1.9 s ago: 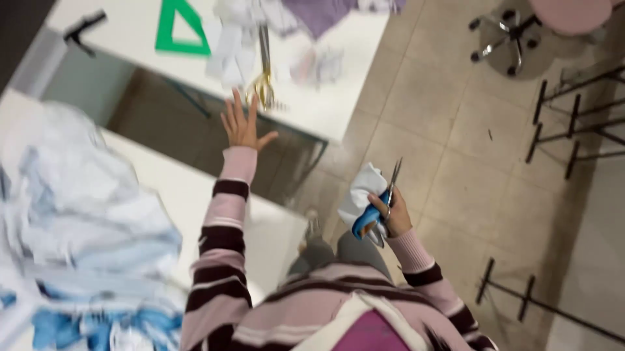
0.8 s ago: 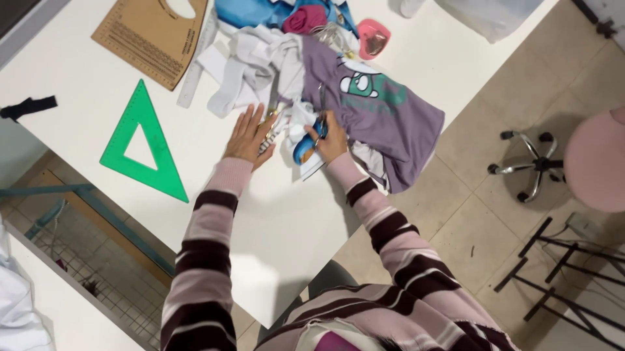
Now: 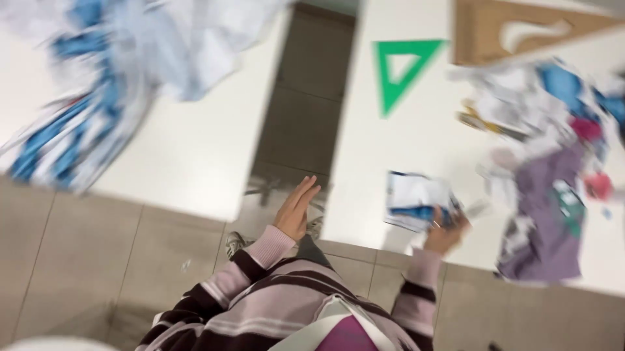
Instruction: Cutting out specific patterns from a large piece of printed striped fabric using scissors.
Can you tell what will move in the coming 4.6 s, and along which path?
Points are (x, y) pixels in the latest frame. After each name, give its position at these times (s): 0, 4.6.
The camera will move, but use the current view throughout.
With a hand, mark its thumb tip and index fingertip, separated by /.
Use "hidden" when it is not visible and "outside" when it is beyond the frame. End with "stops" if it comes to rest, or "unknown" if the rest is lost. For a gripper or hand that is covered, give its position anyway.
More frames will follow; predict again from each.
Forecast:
large blue and white striped fabric: (117, 78) outside
left hand: (300, 206)/(319, 184) outside
right hand: (440, 207)/(459, 210) (371, 244)/(364, 237)

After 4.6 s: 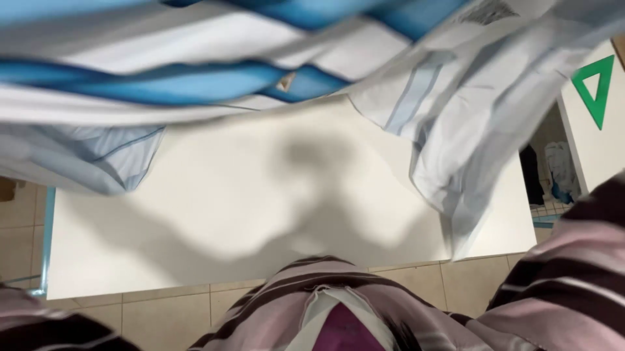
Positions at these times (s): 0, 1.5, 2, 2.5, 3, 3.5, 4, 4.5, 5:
silver scissors: hidden outside (510, 249) (557, 225) (609, 198) outside (521, 204) (452, 256) (430, 329)
large blue and white striped fabric: (283, 63) (317, 197) (255, 186) (183, 88) (341, 69) (307, 162) (303, 208) (301, 241) (291, 271)
left hand: (234, 125)/(219, 90) (244, 283)/(244, 256) (261, 250)/(275, 229) outside (143, 121)/(157, 103) (218, 246)/(230, 238) (272, 290)/(286, 276) (286, 310)/(288, 303) (326, 327)/(337, 312)
right hand: outside outside (497, 247)/(508, 240) unknown

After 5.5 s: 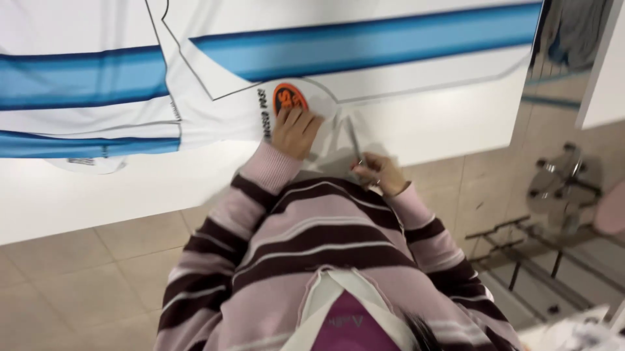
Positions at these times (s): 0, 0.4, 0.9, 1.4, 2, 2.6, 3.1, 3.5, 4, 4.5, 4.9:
silver scissors: (358, 154) (369, 138) (371, 128) (370, 126) (369, 119) (368, 110) (375, 108) (379, 104) (370, 96) (373, 93) (376, 86)
large blue and white striped fabric: (234, 63) (341, 68) (347, 58) (359, 61) (358, 57) (357, 57) (360, 55) (367, 53) (367, 47) (368, 47) (372, 43)
left hand: (312, 123)/(321, 110) (333, 135)/(338, 121) (342, 113)/(342, 99) (338, 106)/(339, 96) (341, 106)/(341, 95) (343, 105)/(342, 95) (343, 107)/(344, 94) stops
right hand: (354, 164)/(353, 163) (364, 149)/(366, 152) (363, 144)/(371, 146) (363, 145)/(372, 146) (366, 141)/(373, 142) (361, 131)/(370, 133) (371, 134)/(381, 133) (379, 131)/(389, 129) (370, 121)/(379, 119) (378, 121)/(388, 115) (380, 113)/(389, 109)

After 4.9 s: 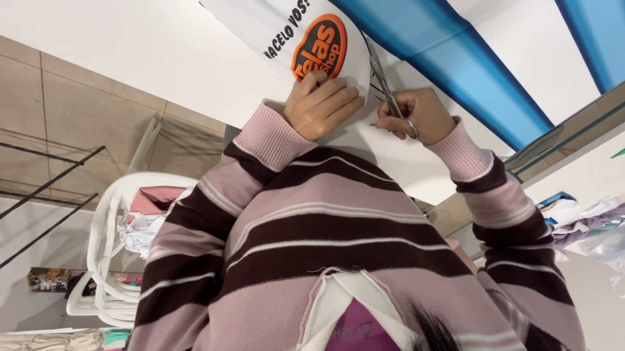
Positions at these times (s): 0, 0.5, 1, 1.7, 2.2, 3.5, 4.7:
silver scissors: (389, 92) (387, 82) (396, 78) (399, 67) (413, 59) (409, 42) (398, 25)
large blue and white striped fabric: (430, 51) (430, 45) (433, 43) (444, 33) (454, 21) outside outside
left hand: (347, 104)/(359, 93) (347, 103)/(358, 94) (347, 105)/(357, 97) (351, 108)/(361, 100) (354, 109)/(364, 100) (354, 112)/(364, 104) (356, 114)/(366, 105)
right hand: (377, 125)/(385, 124) (374, 115)/(386, 114) (385, 115)/(401, 112) (387, 106)/(399, 98) (402, 98)/(418, 92) (403, 84)/(415, 77) (389, 73)/(408, 65)

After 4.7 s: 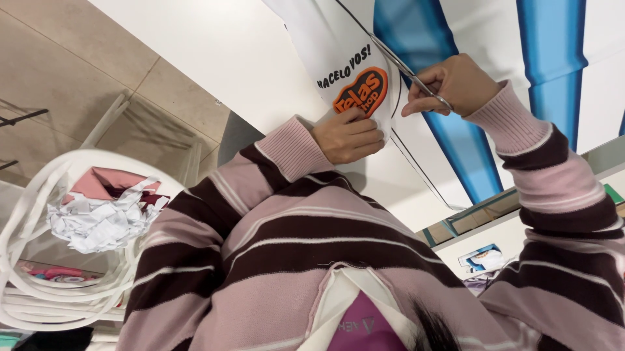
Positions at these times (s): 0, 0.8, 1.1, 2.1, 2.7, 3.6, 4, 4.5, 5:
silver scissors: (414, 78) (404, 68) (405, 66) (393, 58) (382, 47) (385, 65) (454, 114) (410, 137) (205, 111)
large blue and white striped fabric: (474, 59) (472, 52) (473, 49) (473, 44) (472, 39) (474, 58) (467, 33) outside outside
left hand: (371, 145)/(382, 138) (369, 147)/(380, 140) (369, 147)/(379, 140) (369, 149)/(376, 143) (370, 150)/(377, 145) (343, 133)/(352, 125) outside outside outside
right hand: (403, 114)/(417, 110) (391, 107)/(408, 99) (393, 105)/(411, 99) (377, 94)/(396, 87) (371, 89)/(384, 77) (374, 104)/(387, 92) (426, 117)/(445, 108) (388, 131)/(401, 135) (185, 123)/(198, 117)

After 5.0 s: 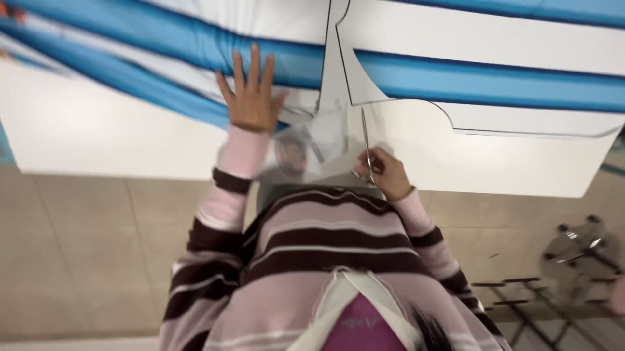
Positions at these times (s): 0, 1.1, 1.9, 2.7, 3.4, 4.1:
silver scissors: (367, 151) (338, 121) (339, 120) (340, 109) (339, 107) (341, 101)
left hand: (284, 89)/(271, 50) (306, 117)/(300, 78) (308, 114)/(302, 76) (308, 114)/(304, 75) stops
right hand: (358, 165)/(364, 158) (327, 137)/(332, 142) (328, 137)/(332, 144) (325, 125)/(331, 132) (325, 128)/(332, 135) (326, 117)/(331, 124)

